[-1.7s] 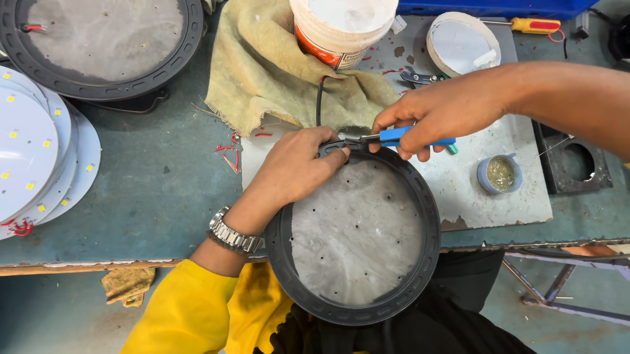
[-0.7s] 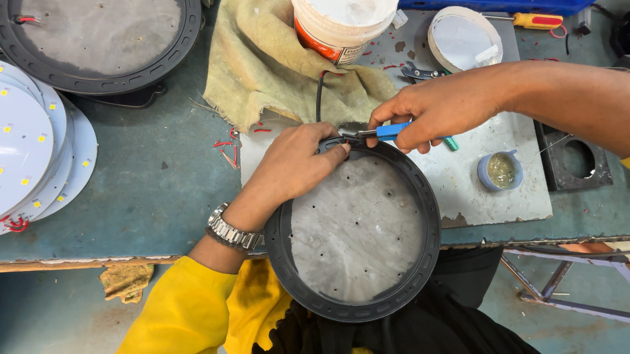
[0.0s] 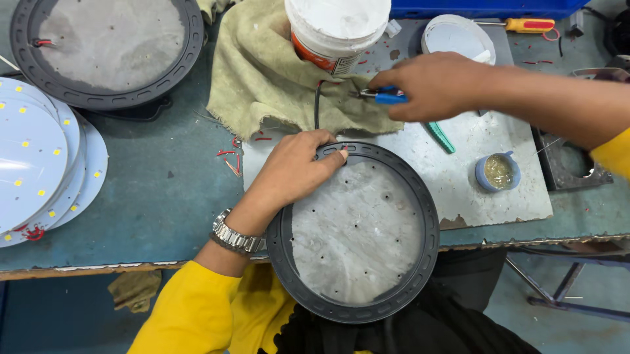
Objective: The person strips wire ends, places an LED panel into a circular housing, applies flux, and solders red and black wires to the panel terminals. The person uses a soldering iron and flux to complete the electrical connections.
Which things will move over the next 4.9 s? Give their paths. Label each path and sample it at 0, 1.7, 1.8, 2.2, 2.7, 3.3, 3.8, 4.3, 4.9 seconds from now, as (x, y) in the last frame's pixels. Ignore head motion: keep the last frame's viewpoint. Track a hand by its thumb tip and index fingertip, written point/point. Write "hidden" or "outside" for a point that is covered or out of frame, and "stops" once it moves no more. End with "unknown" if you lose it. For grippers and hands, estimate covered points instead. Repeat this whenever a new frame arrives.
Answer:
black circular lamp housing: (352, 232) outside outside outside outside outside stops
blue-handled wire cutters: (386, 95) hidden hidden (268, 332) stops
round white LED panel: (12, 162) hidden hidden (365, 217) (348, 246) (350, 237) stops
left hand: (345, 154)/(333, 143) (331, 300)/(332, 265) (302, 328)/(306, 297) outside/(181, 350) outside outside outside outside outside

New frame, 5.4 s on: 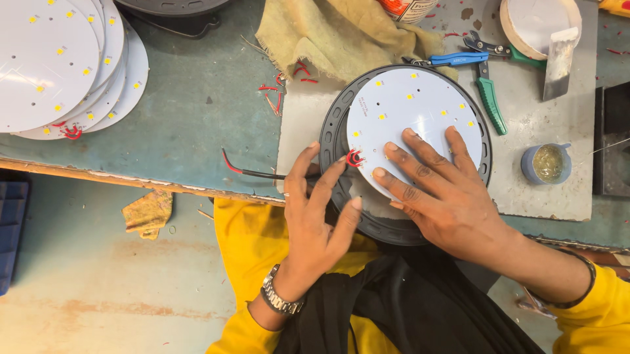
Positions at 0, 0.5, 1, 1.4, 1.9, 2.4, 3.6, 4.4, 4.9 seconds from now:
black circular lamp housing: (406, 155) (406, 154) (407, 153) (407, 153) (408, 154) (400, 153) (382, 147) stops
round white LED panel: (414, 137) (416, 135) (419, 135) (417, 136) (418, 137) (406, 145) (383, 146) stops
left hand: (354, 199)/(341, 163) (346, 170)/(345, 156) (351, 169)/(348, 159) (351, 173)/(348, 160) (346, 176)/(344, 161) (324, 172)/(323, 155) (305, 150)/(305, 150) (309, 164)/(313, 158) (302, 161)/(289, 135)
right hand: (398, 203)/(377, 172) (404, 201)/(382, 170) (402, 200)/(383, 169) (400, 202)/(381, 172) (399, 205)/(380, 173) (389, 221)/(366, 185) (346, 166)/(320, 130) (344, 205)/(321, 173) (344, 209)/(319, 179)

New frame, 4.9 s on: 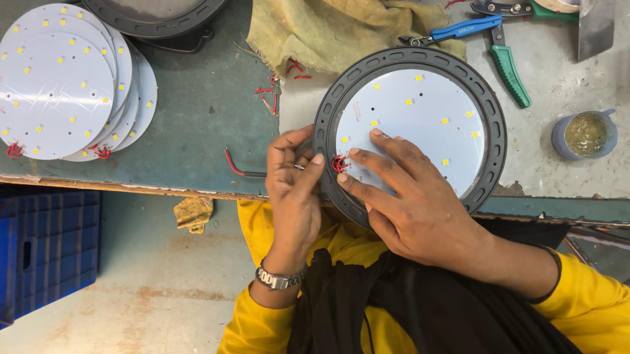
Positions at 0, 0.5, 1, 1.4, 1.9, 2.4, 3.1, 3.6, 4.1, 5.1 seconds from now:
black circular lamp housing: (409, 140) (411, 140) (413, 138) (409, 138) (402, 140) (401, 138) (398, 140) (398, 140) (377, 129) (428, 118)
round white LED panel: (411, 140) (412, 139) (413, 139) (411, 139) (405, 140) (405, 135) (402, 137) (402, 136) (385, 127) (432, 113)
small blue flux cup: (585, 135) (585, 135) (585, 135) (585, 135) (585, 135) (585, 135) (585, 135) (585, 135) (585, 135) (419, 113)
left hand: (326, 161)/(311, 136) (332, 160)/(313, 130) (342, 159)/(317, 131) (339, 158)/(313, 139) (332, 159)/(327, 151) (336, 158)/(331, 153) (329, 162)/(320, 162) (326, 166)/(323, 156) (308, 166)/(304, 152) (360, 129)/(336, 89)
right hand: (372, 207)/(343, 179) (373, 206)/(346, 180) (375, 204)/(346, 176) (371, 203)/(350, 178) (420, 184)/(404, 157) (403, 184)/(392, 141) (402, 183)/(391, 142) (398, 182)/(390, 140) (572, 156)/outside (422, 146)/(469, 55)

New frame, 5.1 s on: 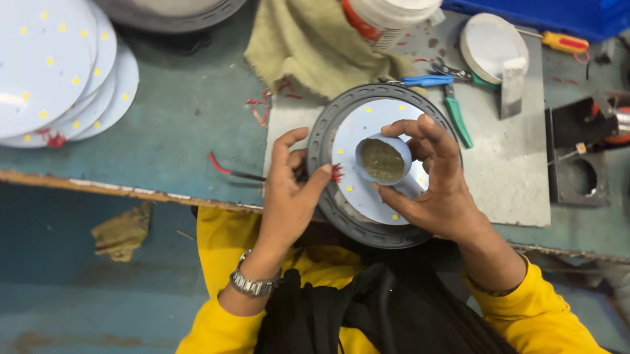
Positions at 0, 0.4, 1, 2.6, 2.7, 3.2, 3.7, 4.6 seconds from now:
small blue flux cup: (383, 160) (374, 159) (430, 146) (447, 204) (448, 203) (457, 199) (463, 200) (463, 203)
flat metal scraper: (512, 88) (512, 88) (512, 88) (512, 88) (512, 88) (504, 100) (498, 110) (518, 195)
left hand: (326, 168)/(307, 130) (340, 167)/(318, 126) (329, 172)/(308, 133) (445, 229)/(454, 165) (444, 228)/(456, 165) (452, 226)/(479, 163) (460, 224)/(488, 159) (461, 218)/(485, 166)
right hand: (379, 189)/(425, 121) (374, 182)/(406, 124) (414, 178)/(503, 108) (553, 225)/(574, 209) (552, 223)/(572, 206) unknown

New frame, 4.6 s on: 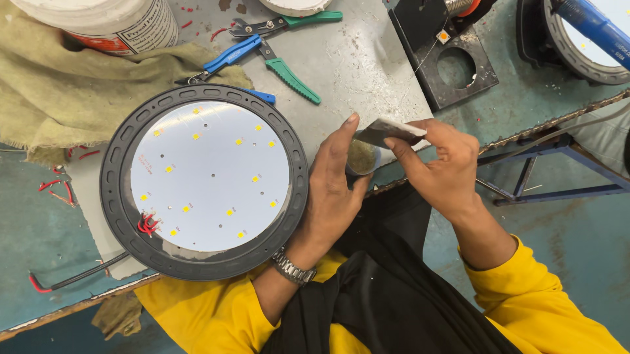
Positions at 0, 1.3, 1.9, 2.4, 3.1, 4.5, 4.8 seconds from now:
flat metal scraper: (392, 133) (390, 158) (389, 152) (387, 150) (384, 174) (405, 201) (452, 147)
left hand: (371, 170)/(353, 115) (364, 179)/(344, 117) (366, 175)/(344, 117) (364, 176)/(347, 116) (364, 177)/(346, 117) (362, 180)/(342, 126) (370, 177)/(339, 123)
right hand: (389, 139)/(402, 127) (385, 158)/(377, 153) (384, 147)/(383, 145) (380, 145)/(381, 142) (382, 172)/(388, 166) (405, 199)/(408, 196) (441, 160)/(439, 152)

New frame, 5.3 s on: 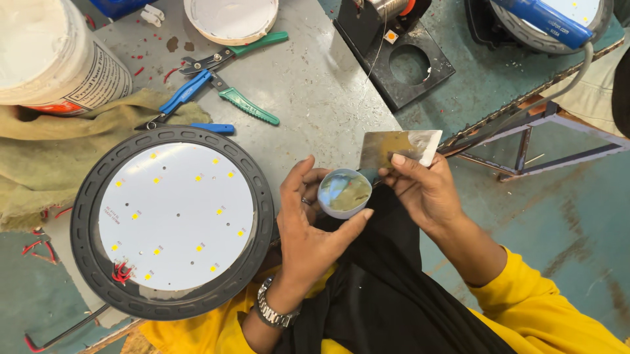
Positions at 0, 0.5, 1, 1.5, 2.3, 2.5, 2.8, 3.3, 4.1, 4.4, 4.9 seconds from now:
small blue flux cup: (345, 193) (344, 193) (347, 189) (351, 185) (360, 181) (358, 182) (338, 184) (334, 158) (326, 157) stops
flat metal scraper: (400, 149) (400, 161) (401, 177) (404, 180) (409, 179) (409, 177) (419, 149) (422, 150) (191, 115) (96, 153) (92, 163)
olive-green rag: (54, 157) (54, 157) (54, 157) (54, 157) (54, 157) (54, 157) (54, 157) (54, 157) (85, 107) (30, 98) (47, 104)
left hand: (365, 214)/(311, 157) (369, 217)/(306, 164) (374, 212)/(313, 159) (377, 208)/(316, 153) (386, 205)/(328, 148) (382, 208)/(322, 153) (359, 205)/(303, 159) (349, 181)/(307, 128) (85, 157)/(60, 151) (37, 155)/(47, 148) (33, 158)/(45, 134)
right hand: (398, 158)/(394, 148) (391, 169)/(395, 160) (390, 178)/(402, 179) (389, 180)/(401, 177) (391, 173)/(401, 174) (393, 171)/(402, 172) (419, 160)/(418, 148) (420, 159)/(422, 141) (177, 114)/(167, 107) (109, 152)/(79, 144) (109, 149)/(72, 154)

